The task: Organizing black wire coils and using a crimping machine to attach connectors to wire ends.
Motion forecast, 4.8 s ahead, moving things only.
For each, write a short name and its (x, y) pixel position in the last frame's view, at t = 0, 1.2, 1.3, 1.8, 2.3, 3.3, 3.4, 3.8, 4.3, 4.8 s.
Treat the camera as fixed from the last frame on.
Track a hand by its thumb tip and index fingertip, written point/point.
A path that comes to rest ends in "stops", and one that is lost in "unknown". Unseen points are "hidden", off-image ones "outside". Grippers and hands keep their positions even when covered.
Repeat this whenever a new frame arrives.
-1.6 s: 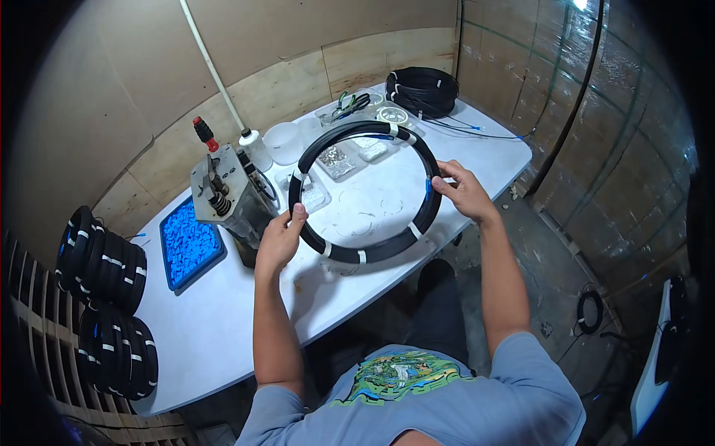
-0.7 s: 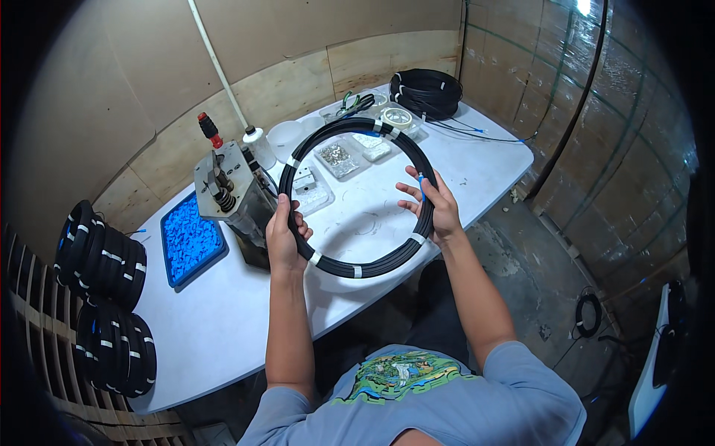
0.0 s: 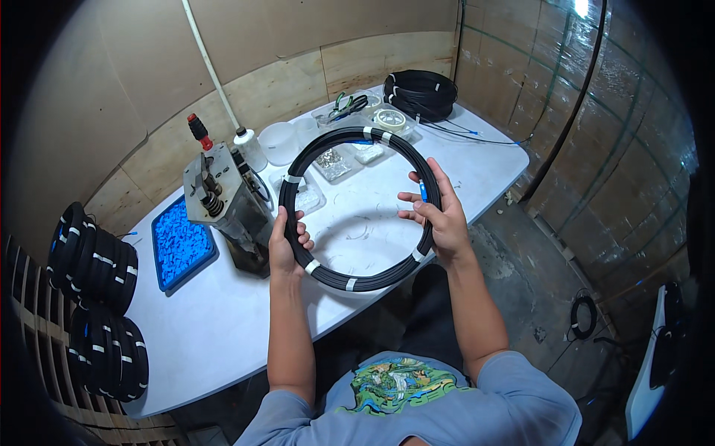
black wire coil with many white tape bands: (359, 209) (349, 204) (346, 204) (345, 201) (360, 205) (317, 243) (302, 249) (229, 307) (139, 372) (70, 342)
left hand: (276, 206)/(299, 213) (281, 206)/(289, 209) (277, 206)/(286, 209) (271, 194)/(281, 200) (290, 207)/(299, 204) (229, 249)/(239, 241) (214, 269)/(225, 252) (173, 363)/(168, 345) (129, 421)/(115, 414) unknown
right hand: (415, 204)/(428, 161) (413, 202)/(414, 156) (408, 198)/(408, 157) (413, 186)/(412, 153) (424, 198)/(424, 154) (380, 214)/(380, 213) (367, 216)/(366, 213) (280, 241)/(266, 224) (158, 312)/(141, 281) (63, 281)/(67, 268)

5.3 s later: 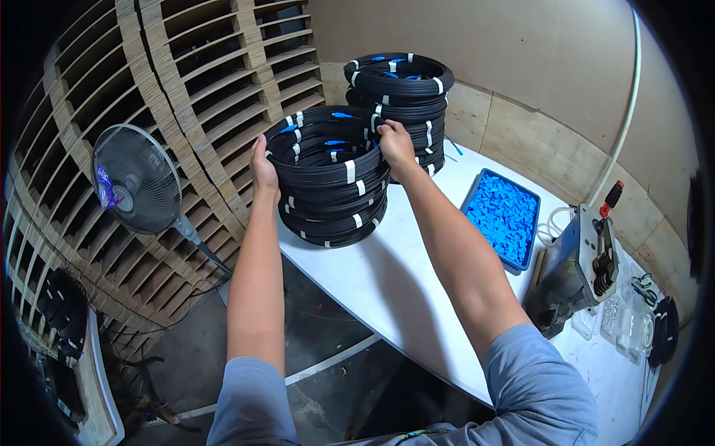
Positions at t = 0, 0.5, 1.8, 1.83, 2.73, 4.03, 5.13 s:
left hand: (262, 137)/(273, 132) (270, 142)/(266, 134) (268, 146)/(263, 137) (269, 145)/(264, 136) (316, 128)/(298, 113) (660, 358)/(660, 351) (658, 312)/(652, 308)
right hand: (380, 127)/(384, 123) (385, 129)/(388, 118) (381, 132)/(379, 122) (383, 131)/(381, 121) (417, 146)/(424, 137) unknown

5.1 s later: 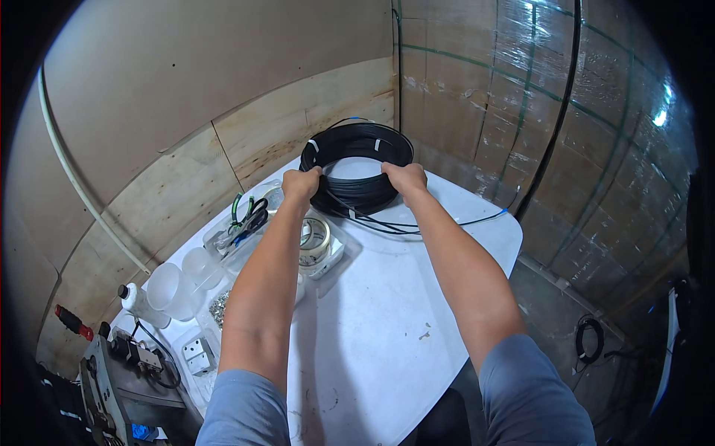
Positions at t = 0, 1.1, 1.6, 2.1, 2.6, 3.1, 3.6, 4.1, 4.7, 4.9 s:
black wire coil with loose blue-tipped ends: (356, 159) (327, 253) (332, 351) (341, 393) (326, 381) (307, 384) (315, 388) (328, 401) (300, 404) (318, 407)
left hand: (318, 171)/(309, 181) (219, 264)/(225, 285) (207, 351)/(207, 373) (192, 397)/(217, 380) (265, 415)/(257, 412) (235, 411)/(228, 405) (234, 418)/(222, 395) (244, 434)/(232, 398) (221, 438)/(204, 413) (219, 414)/(209, 380)
right hand: (384, 169)/(398, 174) (427, 267)/(443, 254) (444, 335)/(453, 289) (447, 384)/(454, 373) (417, 413)/(438, 391) (405, 396)/(422, 377) (426, 400)/(435, 379) (438, 409)/(452, 403) (435, 421)/(438, 376) outside/(448, 426)

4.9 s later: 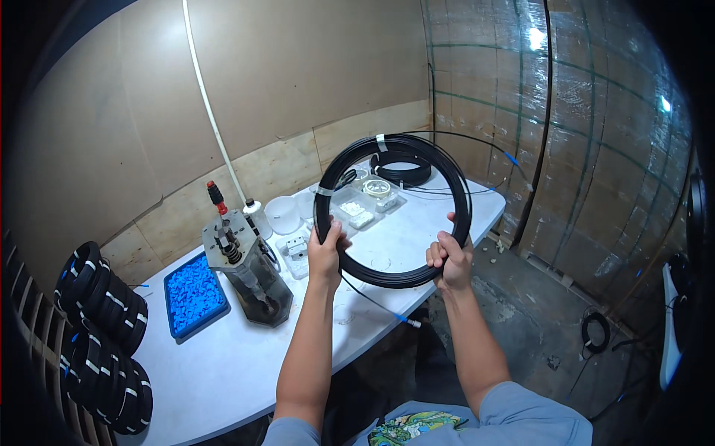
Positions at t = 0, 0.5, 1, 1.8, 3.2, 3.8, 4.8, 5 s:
black wire coil with loose blue-tipped ends: (392, 211) (408, 210) (392, 222) (381, 251) (384, 272) stops
left hand: (340, 224)/(331, 219) (315, 146)/(362, 164) (343, 200)/(338, 197) (325, 243)/(329, 220) (344, 260)/(333, 261) (342, 259)/(331, 259) (347, 267)/(332, 262) (349, 279)/(335, 267)
right hand: (442, 233)/(445, 214) (428, 252)/(435, 239) (392, 295)/(386, 262) (409, 209)/(404, 188) (420, 251)/(424, 246) stops

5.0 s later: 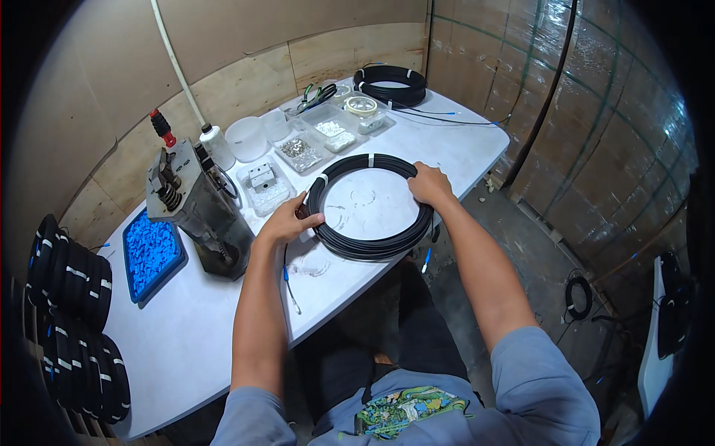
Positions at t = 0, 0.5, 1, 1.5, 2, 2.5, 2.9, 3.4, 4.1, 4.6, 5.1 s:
black wire coil with loose blue-tipped ends: (370, 206) (376, 198) (377, 200) (379, 196) (381, 196) (376, 199) stops
left hand: (324, 214)/(307, 198) (335, 212)/(318, 210) (334, 216)/(313, 197) (308, 227)/(306, 206) (269, 261)/(265, 253) (233, 260)/(233, 258) (223, 258)/(226, 256) stops
right hand: (416, 181)/(417, 174) (410, 172)/(415, 162) (324, 171)/(328, 167) (313, 210)/(312, 192) (286, 237)/(287, 232) (260, 255)/(255, 244) (264, 242)/(249, 237) stops

